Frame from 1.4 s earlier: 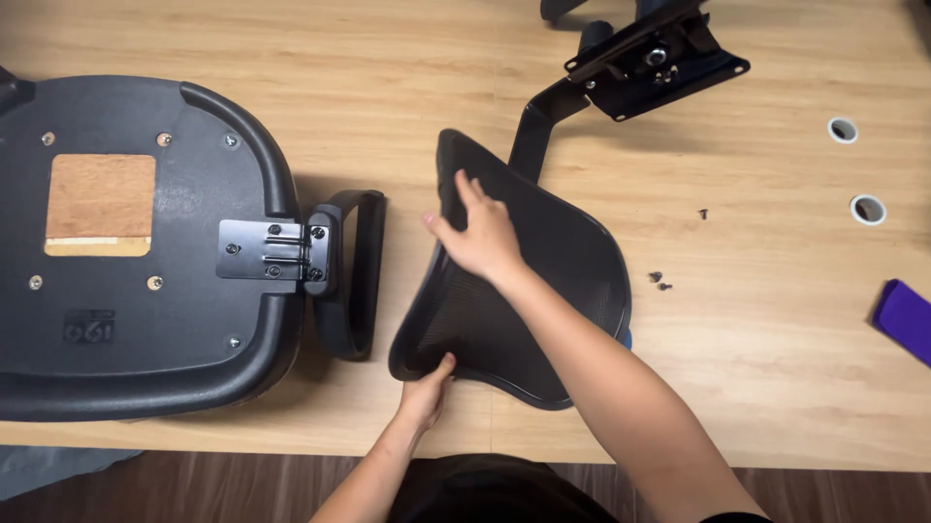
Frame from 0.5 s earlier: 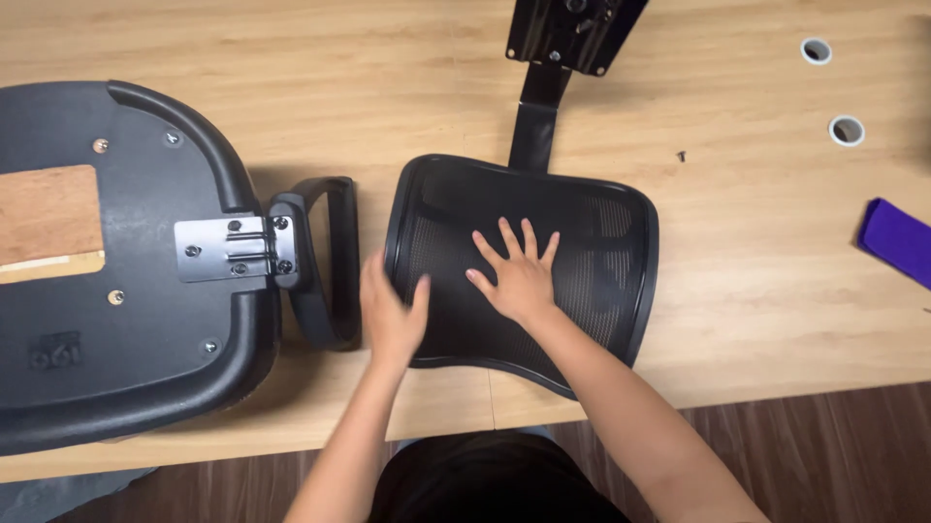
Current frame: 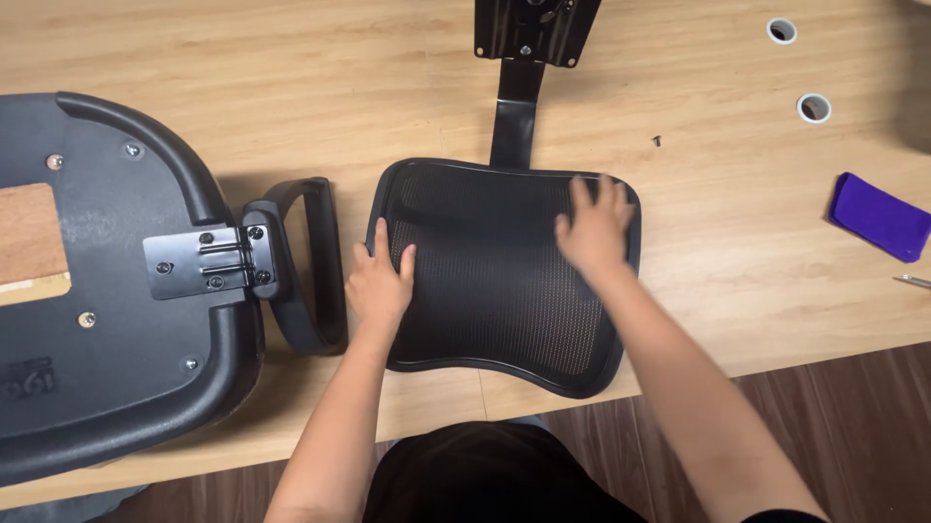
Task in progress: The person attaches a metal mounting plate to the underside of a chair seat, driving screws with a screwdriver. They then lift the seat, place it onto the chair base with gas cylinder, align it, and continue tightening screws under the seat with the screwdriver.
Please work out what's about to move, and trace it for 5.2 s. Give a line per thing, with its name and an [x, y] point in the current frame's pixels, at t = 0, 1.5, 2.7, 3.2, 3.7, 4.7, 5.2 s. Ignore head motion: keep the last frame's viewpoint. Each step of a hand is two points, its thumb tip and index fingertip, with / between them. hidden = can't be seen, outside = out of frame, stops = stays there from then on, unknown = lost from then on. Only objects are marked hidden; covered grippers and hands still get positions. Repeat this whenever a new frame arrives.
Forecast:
black wheeled chair base with gas cylinder and mesh backrest: [535, 22] [606, 11] [606, 5] [431, 107] outside [626, 3] [583, 3]
left hand: [412, 250]/[378, 221] [403, 161]/[374, 134] [471, 234]/[462, 161] [454, 195]/[456, 134] [417, 195]/[431, 142] [375, 172]/[375, 121] [582, 76]/[552, 26]
right hand: [554, 223]/[570, 182] outside [484, 148]/[503, 116] unknown

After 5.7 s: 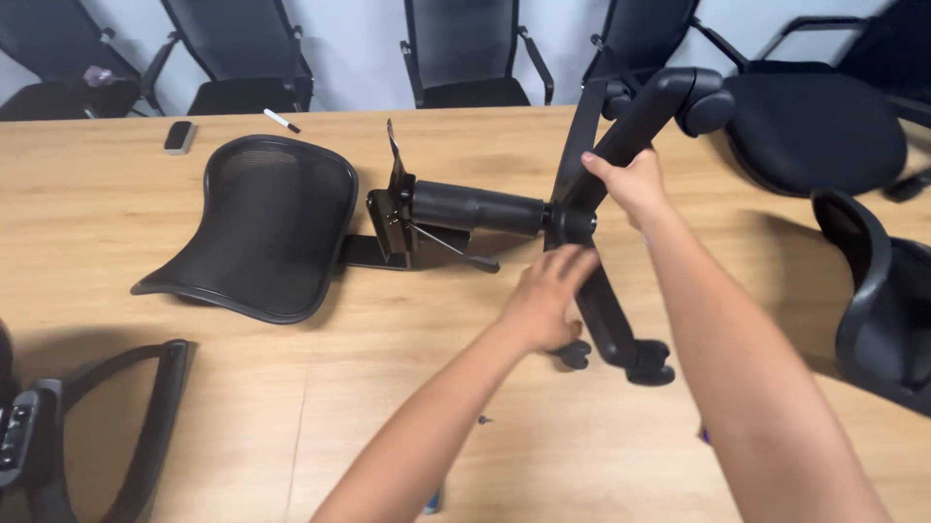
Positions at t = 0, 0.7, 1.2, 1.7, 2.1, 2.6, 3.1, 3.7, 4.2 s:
black wheeled chair base with gas cylinder and mesh backrest: [436, 203] [457, 231] [272, 440] outside [121, 457] [225, 345] [281, 317] [254, 330] [91, 379]
left hand: [573, 330]/[593, 261] [562, 379]/[571, 342] [316, 488]/[281, 437] [170, 519]/[166, 464] [188, 455]/[218, 410] [201, 411]/[212, 395] [243, 395]/[246, 382] [214, 427]/[173, 432] [33, 277]/[10, 253]
right hand: [584, 159]/[601, 143] [574, 152]/[613, 129] [466, 231]/[533, 209] [321, 374]/[375, 359] [325, 443]/[337, 388] [404, 434]/[438, 393] [440, 439]/[474, 396] [432, 459]/[401, 430] [172, 283]/[183, 245]

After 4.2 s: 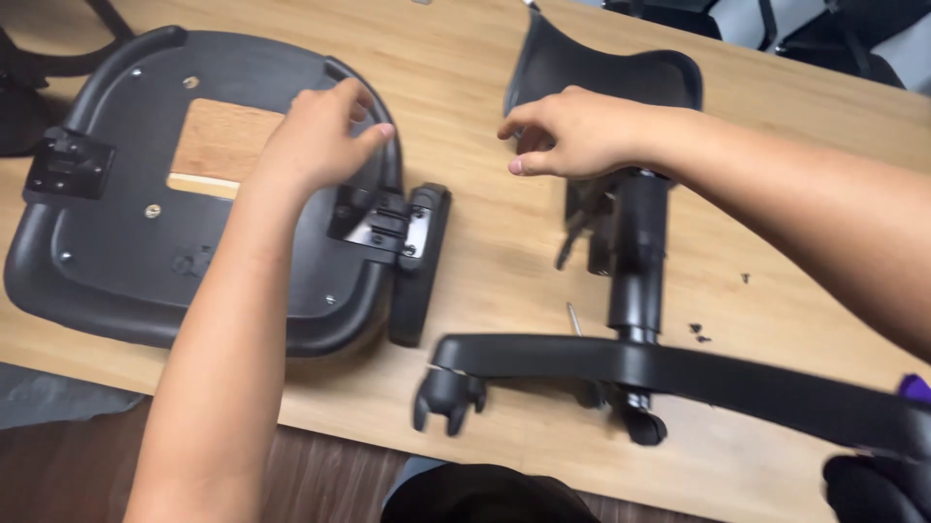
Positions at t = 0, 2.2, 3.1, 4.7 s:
black chair seat with armrests: [211, 196] [630, 61] [638, 121] [616, 91]
left hand: [390, 131]/[366, 105] outside [550, 108]/[543, 11] [566, 69]/outside
right hand: [513, 166]/[505, 134] [834, 53]/[863, 28] [757, 174]/[798, 118] [733, 142]/[757, 124]

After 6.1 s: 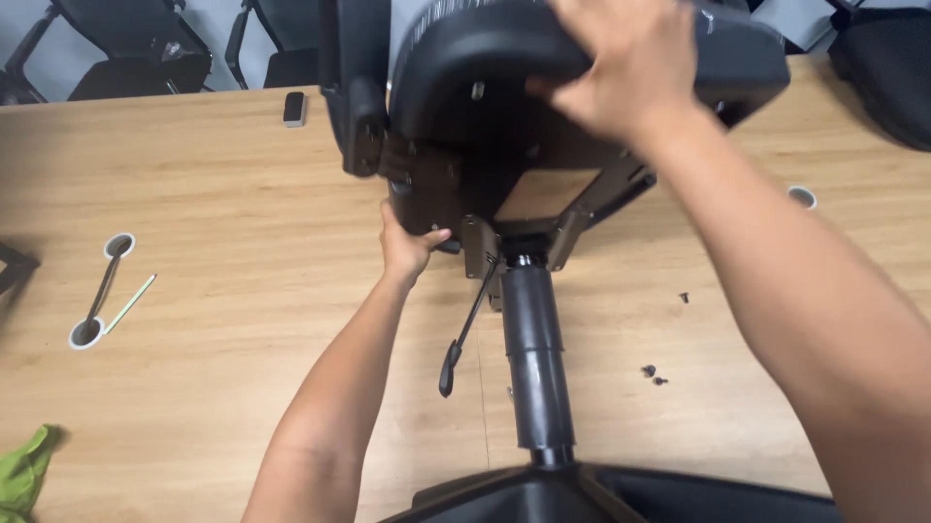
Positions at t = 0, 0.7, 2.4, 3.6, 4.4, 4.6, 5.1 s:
black chair seat with armrests: [560, 123] [549, 185] [484, 179] [479, 194] [488, 180] [486, 183] [489, 175]
small black screw: [649, 370] [649, 370] [649, 370] [624, 355] [610, 333] [571, 286] [539, 261]
left hand: [448, 232]/[410, 200] [432, 206]/[407, 146] [501, 163]/[494, 140] [495, 181]/[478, 160] [483, 177]/[527, 95] [480, 181]/[523, 103] [477, 181]/[522, 103]

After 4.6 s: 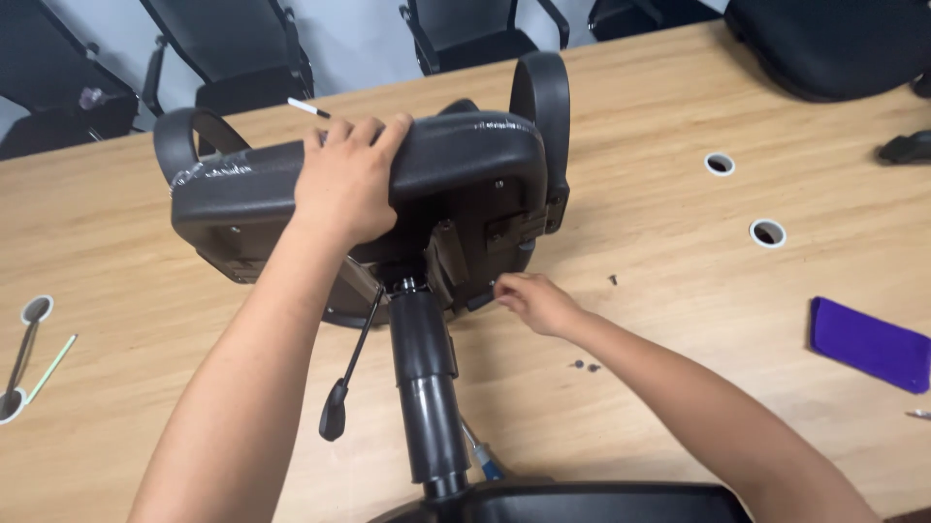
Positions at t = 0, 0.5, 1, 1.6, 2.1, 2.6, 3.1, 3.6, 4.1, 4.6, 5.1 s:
black chair seat with armrests: [378, 203] [382, 195] [381, 180] [387, 186] [394, 193] [390, 192] [386, 191] [391, 192] [398, 191] [396, 193] [397, 203]
small black screw: [498, 295] [461, 272] [459, 239] hidden hidden hidden hidden hidden hidden hidden hidden
left hand: [371, 202]/[402, 116] [370, 203]/[403, 115] [381, 192]/[425, 93] [395, 206]/[430, 103] [400, 213]/[439, 115] [402, 208]/[444, 112] [403, 206]/[448, 109] [411, 204]/[450, 110] [412, 209]/[445, 118] [401, 206]/[436, 126] [396, 209]/[433, 123]
right hand: [498, 300]/[501, 296] [465, 278]/[465, 275] [466, 250]/[466, 238] [469, 243]/[471, 234] [473, 240]/[472, 234] [469, 235]/[472, 235] [474, 229]/[470, 227] [473, 236]/[476, 230] [473, 237]/[475, 230] [478, 238]/[476, 232] [480, 245]/[477, 230]

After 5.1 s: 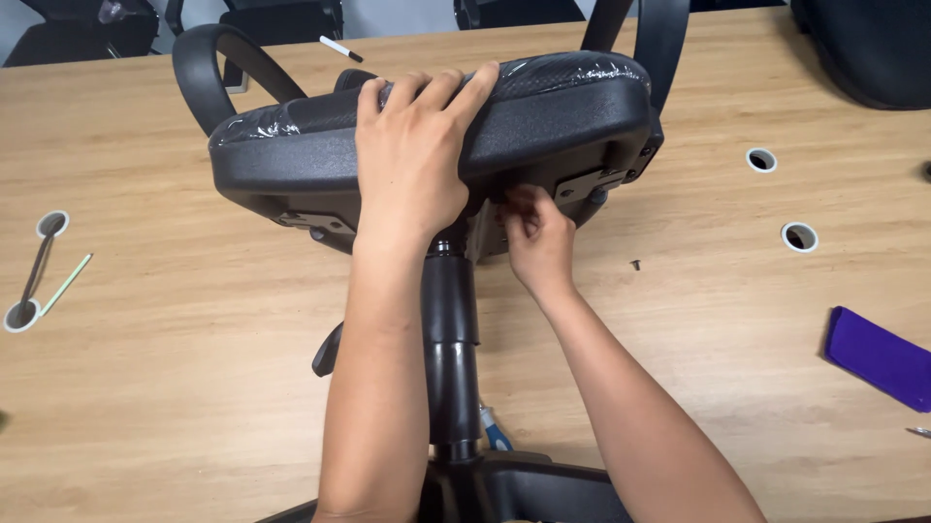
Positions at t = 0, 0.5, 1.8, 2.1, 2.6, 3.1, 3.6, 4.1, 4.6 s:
left hand: [432, 159]/[486, 62] [426, 154]/[488, 54] [416, 145]/[483, 36] [421, 155]/[486, 49] [415, 156]/[481, 49] [422, 151]/[491, 48] stops
right hand: [511, 208]/[509, 192] [496, 206]/[504, 201] [499, 209]/[501, 199] [501, 205]/[502, 197] [502, 202]/[501, 193] [502, 202]/[501, 194] [504, 194]/[498, 192] [486, 191]/[489, 208] [504, 185]/[491, 206]

